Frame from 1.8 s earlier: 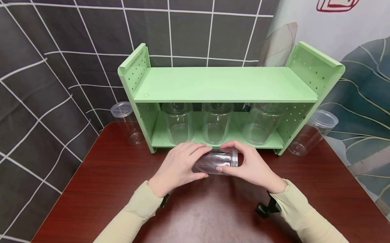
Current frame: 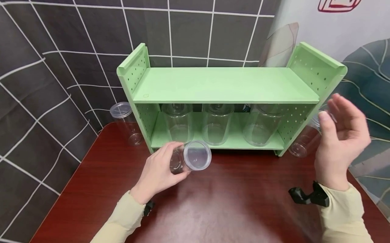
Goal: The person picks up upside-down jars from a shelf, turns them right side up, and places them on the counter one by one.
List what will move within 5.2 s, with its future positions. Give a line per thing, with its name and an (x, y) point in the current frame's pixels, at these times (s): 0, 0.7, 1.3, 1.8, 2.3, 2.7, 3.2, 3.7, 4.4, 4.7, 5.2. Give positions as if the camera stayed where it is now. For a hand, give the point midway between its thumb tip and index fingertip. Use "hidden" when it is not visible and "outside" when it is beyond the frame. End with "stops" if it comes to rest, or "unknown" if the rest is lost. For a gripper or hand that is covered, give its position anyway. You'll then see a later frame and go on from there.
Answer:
small clear plastic jar with lid: (188, 157) (179, 156) (171, 153) (151, 148) (122, 140) (116, 138) (112, 135) (109, 131) (108, 127) stops
left hand: (188, 159) (181, 160) (173, 157) (152, 152) (121, 145) (115, 142) (111, 137) (107, 133) (104, 133) (100, 130) (113, 126)
right hand: (335, 106) (328, 88) stops

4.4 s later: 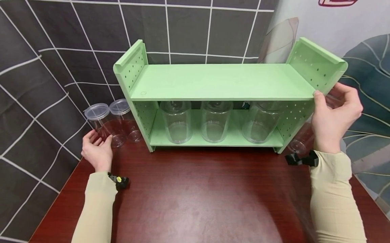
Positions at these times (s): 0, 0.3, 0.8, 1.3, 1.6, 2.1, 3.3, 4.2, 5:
left hand: (102, 131) (99, 128) (110, 125) (137, 133) (150, 136) (165, 134) (177, 112) (172, 118) (175, 122)

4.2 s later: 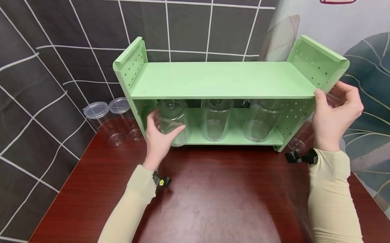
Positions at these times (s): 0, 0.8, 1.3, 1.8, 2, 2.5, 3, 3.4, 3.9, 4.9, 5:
large clear plastic jar with lid: (175, 123) (176, 124) (180, 128) (188, 138) (193, 141) (203, 150) (208, 153) (213, 151) (216, 153) (242, 148) (246, 148)
left hand: (172, 117) (175, 121) (177, 126) (184, 138) (190, 142) (198, 149) (199, 151) (187, 145) (142, 123) (134, 97) (134, 97)
right hand: (330, 84) (331, 84) (331, 84) (317, 97) (280, 111) (222, 159) (220, 162) (228, 155) (234, 149) (255, 142) (260, 142)

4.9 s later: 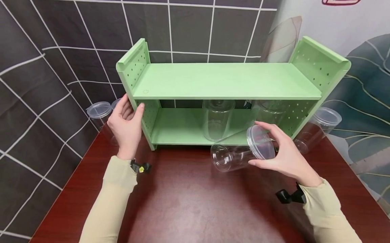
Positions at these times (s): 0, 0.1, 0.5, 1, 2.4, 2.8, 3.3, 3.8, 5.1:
large clear plastic jar with lid: (242, 148) (246, 149) (267, 148) (297, 149) (326, 156) stops
right hand: (256, 143) (260, 142) (279, 142) (312, 142) (347, 147) (356, 142) (363, 127) (345, 126) (259, 129)

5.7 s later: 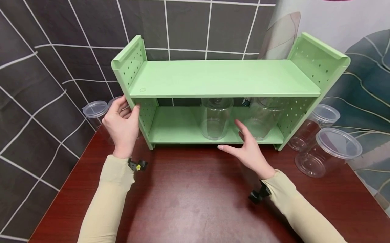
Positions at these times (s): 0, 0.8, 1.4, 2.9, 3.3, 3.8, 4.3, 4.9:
large clear plastic jar with lid: (216, 118) (217, 118) (217, 119) (220, 128) (219, 132) (216, 135) (209, 137) (207, 138)
left hand: (135, 99) (135, 99) (135, 99) (130, 111) (159, 133) (187, 148) (200, 156) (193, 154)
right hand: (231, 132) (223, 123) (221, 122) (224, 137) (222, 140) (219, 143) (213, 148) (211, 148)

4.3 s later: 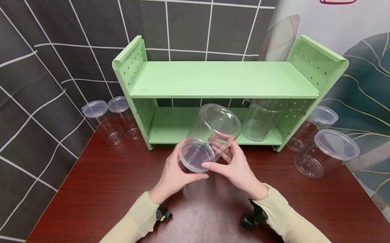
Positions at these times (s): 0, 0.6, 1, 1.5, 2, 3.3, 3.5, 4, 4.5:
large clear plastic jar with lid: (210, 138) (207, 138) (196, 136) (190, 138) (177, 147) (172, 154) stops
left hand: (200, 156) (194, 155) (179, 150) (170, 146) (172, 145) (172, 146) (170, 146) (164, 142) (166, 141)
right hand: (213, 149) (211, 148) (227, 139) (266, 119) (331, 102) (324, 88) stops

